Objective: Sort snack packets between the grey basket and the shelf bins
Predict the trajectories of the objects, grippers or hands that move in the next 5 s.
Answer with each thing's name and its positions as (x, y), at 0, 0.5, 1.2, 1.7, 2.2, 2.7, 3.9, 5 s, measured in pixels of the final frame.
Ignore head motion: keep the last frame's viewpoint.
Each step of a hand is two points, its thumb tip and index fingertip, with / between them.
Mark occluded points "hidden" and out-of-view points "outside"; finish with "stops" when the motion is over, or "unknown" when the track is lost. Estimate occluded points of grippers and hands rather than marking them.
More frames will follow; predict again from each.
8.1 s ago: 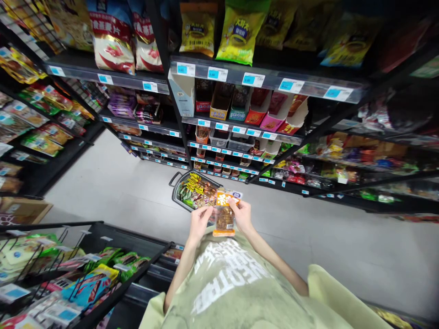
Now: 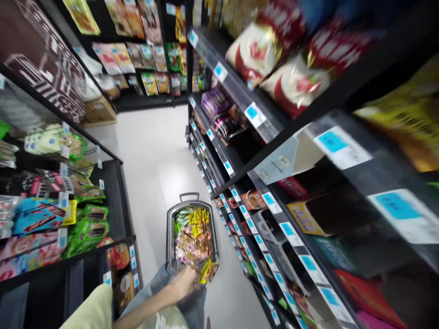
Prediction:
yellow snack packet: hidden (177, 293) (151, 305) outside outside outside outside outside

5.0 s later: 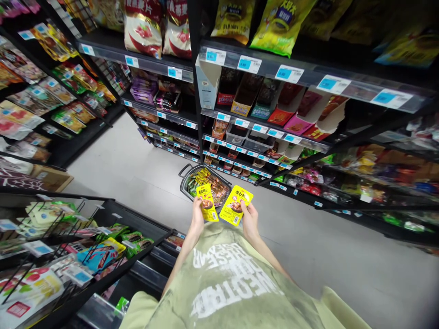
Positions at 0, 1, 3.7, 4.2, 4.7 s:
yellow snack packet: (207, 203) (196, 210) (199, 210) hidden hidden
yellow snack packet: (236, 206) (231, 208) (238, 210) (229, 212) (224, 211)
left hand: (202, 198)/(203, 198) (200, 204)/(201, 208) (197, 202)/(201, 206) unknown
right hand: (241, 202)/(239, 202) (236, 204)/(236, 206) (238, 202)/(237, 207) (231, 208)/(233, 201) (228, 213)/(227, 205)

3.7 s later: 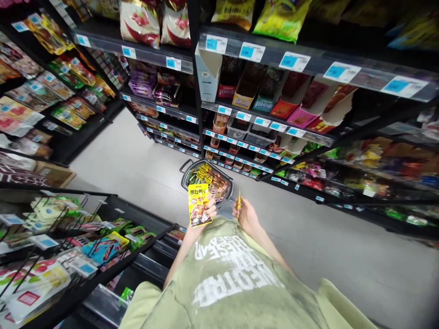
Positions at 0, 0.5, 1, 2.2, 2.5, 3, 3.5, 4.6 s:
yellow snack packet: (200, 205) hidden hidden (221, 204) (217, 205) (214, 202) (213, 201) (227, 205)
yellow snack packet: (239, 205) (230, 206) (225, 205) (225, 202) (227, 202) (229, 202) (233, 202) (233, 203)
right hand: (239, 197)/(238, 201) (233, 203)/(234, 196) (229, 207)/(228, 200) (228, 207)/(230, 198) (228, 207)/(228, 198) (228, 204)/(230, 198) (234, 201)/(236, 196) (246, 195)/(233, 198)

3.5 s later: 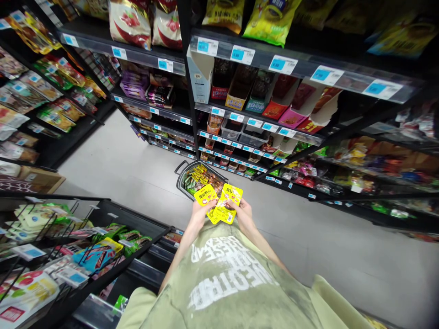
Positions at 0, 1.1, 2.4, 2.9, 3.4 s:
yellow snack packet: (208, 202) (222, 206) (221, 209) (219, 209) (215, 207)
left hand: (216, 202)/(213, 196) (224, 205)/(226, 203) (225, 207)/(225, 205) (223, 210)/(223, 210) (218, 204)/(218, 204)
right hand: (229, 202)/(231, 197) (241, 196)/(228, 199) (225, 209)/(230, 200) (227, 206)/(229, 202) (237, 198)/(238, 198)

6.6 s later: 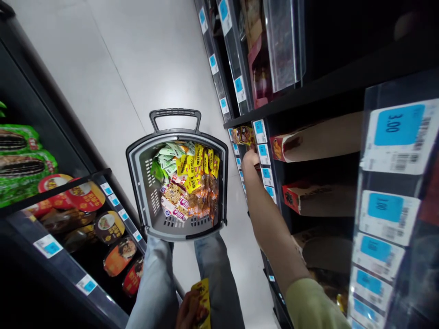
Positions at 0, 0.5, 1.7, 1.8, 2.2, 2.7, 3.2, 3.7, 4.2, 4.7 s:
yellow snack packet: (200, 304) (197, 320) hidden hidden hidden hidden hidden hidden hidden hidden
right hand: (250, 142)/(244, 146) (239, 162)/(244, 157) outside unknown

